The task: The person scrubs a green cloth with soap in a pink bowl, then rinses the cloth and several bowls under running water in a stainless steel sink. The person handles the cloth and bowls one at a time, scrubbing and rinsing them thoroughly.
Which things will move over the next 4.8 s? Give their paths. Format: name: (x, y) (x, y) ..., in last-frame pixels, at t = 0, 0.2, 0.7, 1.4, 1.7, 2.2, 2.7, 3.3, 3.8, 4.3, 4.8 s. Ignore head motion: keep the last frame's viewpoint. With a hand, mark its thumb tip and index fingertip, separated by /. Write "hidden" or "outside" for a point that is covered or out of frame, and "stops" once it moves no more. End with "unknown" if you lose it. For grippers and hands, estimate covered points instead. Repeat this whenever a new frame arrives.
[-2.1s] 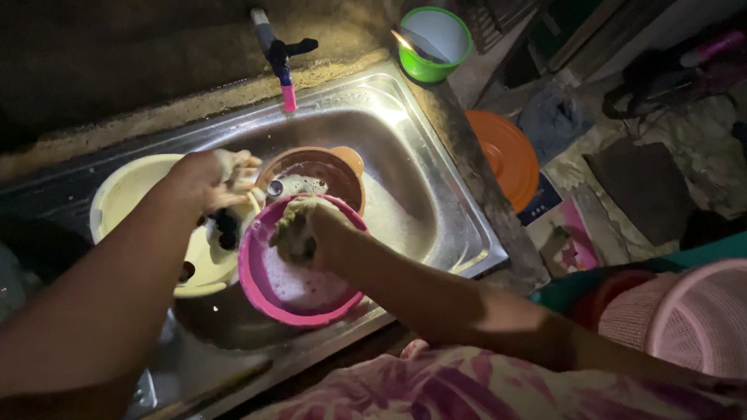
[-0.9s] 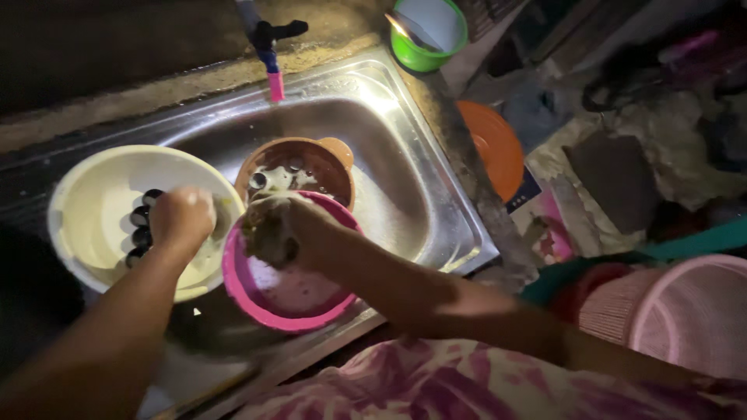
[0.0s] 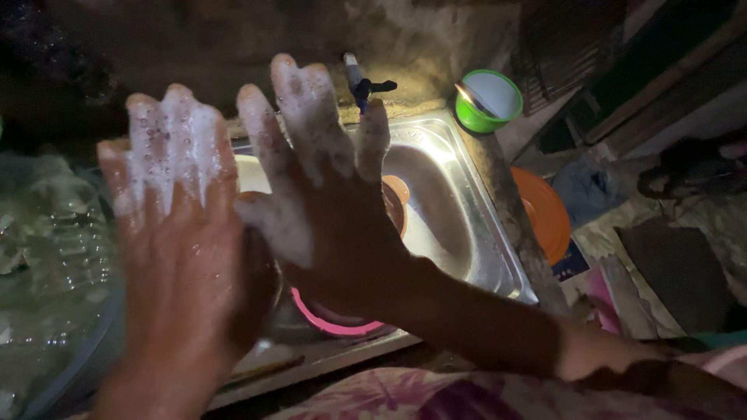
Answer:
green scrubbing cloth: hidden hidden hidden hidden hidden (327, 294) (327, 294) (327, 294) (327, 294) (315, 282) (326, 279)
left hand: (247, 238)/(204, 114) (250, 221)/(207, 121) (245, 218)/(186, 111) (238, 227)/(194, 124) (249, 215)/(208, 126) (273, 233)/(240, 128) (312, 266)/(256, 171) (280, 207)/(243, 122) (231, 252)/(231, 242) (248, 290)/(239, 279) (235, 290)/(238, 281)
right hand: (246, 198)/(259, 102) (247, 198)/(262, 104) (244, 206)/(254, 116) (242, 222)/(247, 134) (254, 211)/(254, 147) (302, 237)/(293, 183) (328, 260)/(324, 162) (294, 212)/(304, 120) (322, 271)/(322, 267) (334, 301)/(316, 269) (336, 277)/(327, 265)

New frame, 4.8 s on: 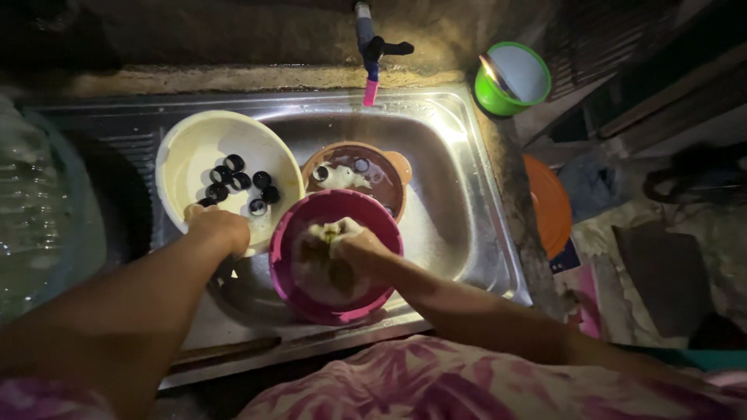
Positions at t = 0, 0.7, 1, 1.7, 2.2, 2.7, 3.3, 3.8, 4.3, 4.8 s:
green scrubbing cloth: (329, 251) (322, 201) (297, 157) (311, 176) (291, 178) (291, 180) (289, 169) (297, 196) (353, 186) (324, 197)
black bottle cap: (205, 204) (282, 203) (277, 213) (270, 158) hidden hidden hidden hidden (206, 210) (226, 194)
left hand: (232, 252)/(236, 243) (270, 213)/(277, 205) (294, 221)/(304, 201) (263, 161)/(266, 133) (258, 135)/(269, 138) (249, 114)/(274, 128) (245, 114)/(274, 126) (262, 127)/(280, 168) (221, 153)/(224, 181) (227, 234)/(235, 236)
right hand: (339, 249)/(330, 236) (318, 182)/(313, 181) (289, 160)/(304, 135) (295, 144)/(291, 138) (301, 178)/(280, 138) (286, 150)/(274, 134) (295, 139)/(281, 124) (282, 168)/(280, 170) (349, 156)/(338, 177) (320, 160)/(308, 181)

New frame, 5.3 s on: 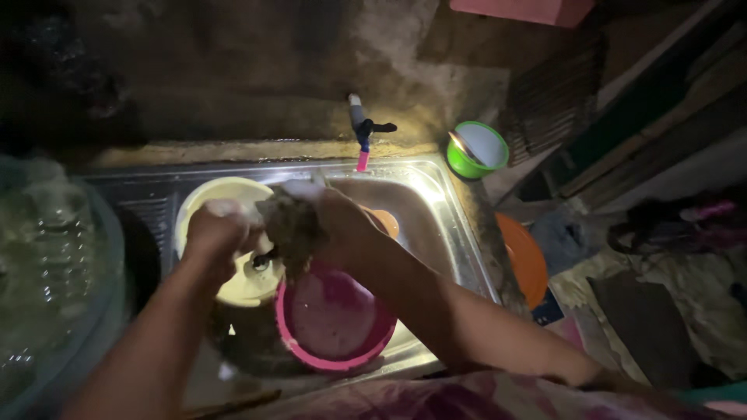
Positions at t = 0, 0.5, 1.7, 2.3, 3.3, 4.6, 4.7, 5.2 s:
green scrubbing cloth: (288, 224) (285, 188) (302, 159) (292, 176) (276, 172) (273, 177) (284, 158) (297, 157)
black bottle cap: (253, 229) (255, 254) hidden hidden (244, 182) hidden hidden hidden
left hand: (249, 220)/(251, 217) (243, 208)/(263, 202) (239, 100)/(243, 115) (245, 122)/(275, 127) (237, 140)/(270, 147) (267, 175)/(291, 173) (270, 181)/(296, 181) (269, 175)/(299, 181)
right hand: (292, 180)/(281, 188) (272, 187)/(254, 164) (296, 147)/(286, 120) (288, 202)/(288, 163) (274, 188)/(265, 144) (272, 187)/(264, 151) (290, 162)/(280, 130) (275, 170)/(293, 138)

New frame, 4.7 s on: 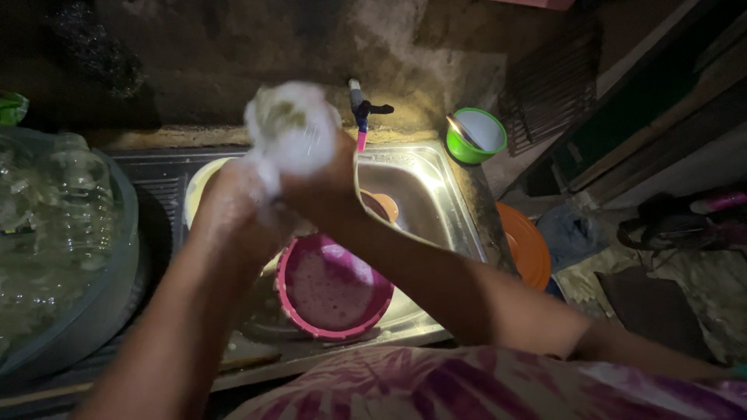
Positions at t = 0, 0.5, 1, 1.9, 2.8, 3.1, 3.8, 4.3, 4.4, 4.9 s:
green scrubbing cloth: (284, 128) (296, 130) (367, 184) (272, 146) (284, 157) (283, 162) (278, 143) (281, 143) (287, 144) (292, 146)
black bottle cap: hidden hidden hidden (224, 210) (234, 219) (250, 214) hidden hidden hidden hidden
left hand: (271, 150)/(295, 152) (269, 143)/(298, 151) (323, 155)/(328, 171) (212, 139)/(217, 140) (254, 238)/(251, 242) (250, 217)/(253, 211) (243, 117)/(249, 102) (264, 122)/(265, 118) (263, 123)/(263, 113) (272, 119)/(277, 113)
right hand: (288, 132)/(280, 102) (276, 141)/(293, 113) (377, 146)/(379, 145) (268, 86)/(265, 106) (281, 128)/(276, 141) (282, 128)/(277, 141) (276, 148)/(269, 147) (281, 115)/(284, 88) (286, 118)/(285, 96) (276, 98)/(272, 95)

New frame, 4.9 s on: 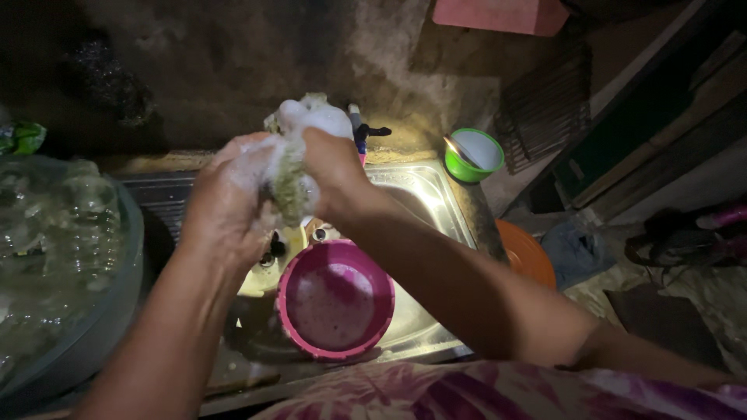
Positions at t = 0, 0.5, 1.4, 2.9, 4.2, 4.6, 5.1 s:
green scrubbing cloth: (291, 166) (296, 175) (266, 165) (294, 192) (344, 240) (253, 238) (249, 233)
black bottle cap: hidden (258, 181) hidden hidden (336, 325) (333, 313) (331, 243)
left hand: (271, 141)/(276, 135) (267, 143)/(259, 138) (237, 117)/(253, 134) (253, 136)/(266, 148) (327, 237)/(329, 236) (253, 234)/(252, 225) (252, 226)/(251, 217)
right hand: (275, 121)/(271, 119) (283, 120)/(284, 124) (268, 171)/(254, 146) (279, 139)/(273, 149) (343, 204)/(331, 214) (333, 325)/(339, 324) (333, 264)/(340, 262)

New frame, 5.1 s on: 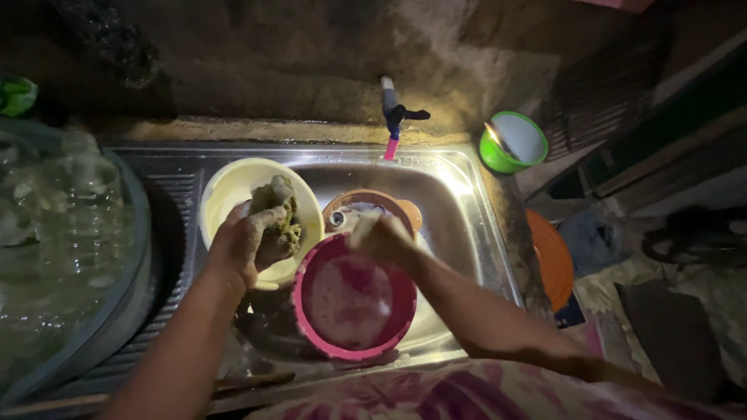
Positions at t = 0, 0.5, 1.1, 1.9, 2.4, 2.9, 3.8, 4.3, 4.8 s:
green scrubbing cloth: (275, 217) (337, 184) (305, 137) (326, 173) (314, 146) (311, 134) (318, 132) (319, 140) (332, 158)
black bottle cap: (290, 242) (290, 242) (284, 214) (272, 160) hidden hidden (286, 150) hidden hidden
left hand: (280, 211)/(279, 199) (270, 166)/(283, 177) (276, 272)/(282, 268) (279, 157)/(283, 163) (280, 90)/(297, 124) (260, 73)/(289, 81) (269, 106)/(290, 122) (305, 153)/(332, 156) (319, 160)/(334, 141)
right hand: (358, 250)/(365, 248) (321, 150)/(307, 160) (298, 80)/(268, 104) (302, 124)/(309, 145) (310, 154)/(309, 135) (303, 141)/(300, 107) (318, 120)/(312, 89) (302, 115)/(306, 90) (332, 105)/(332, 88)

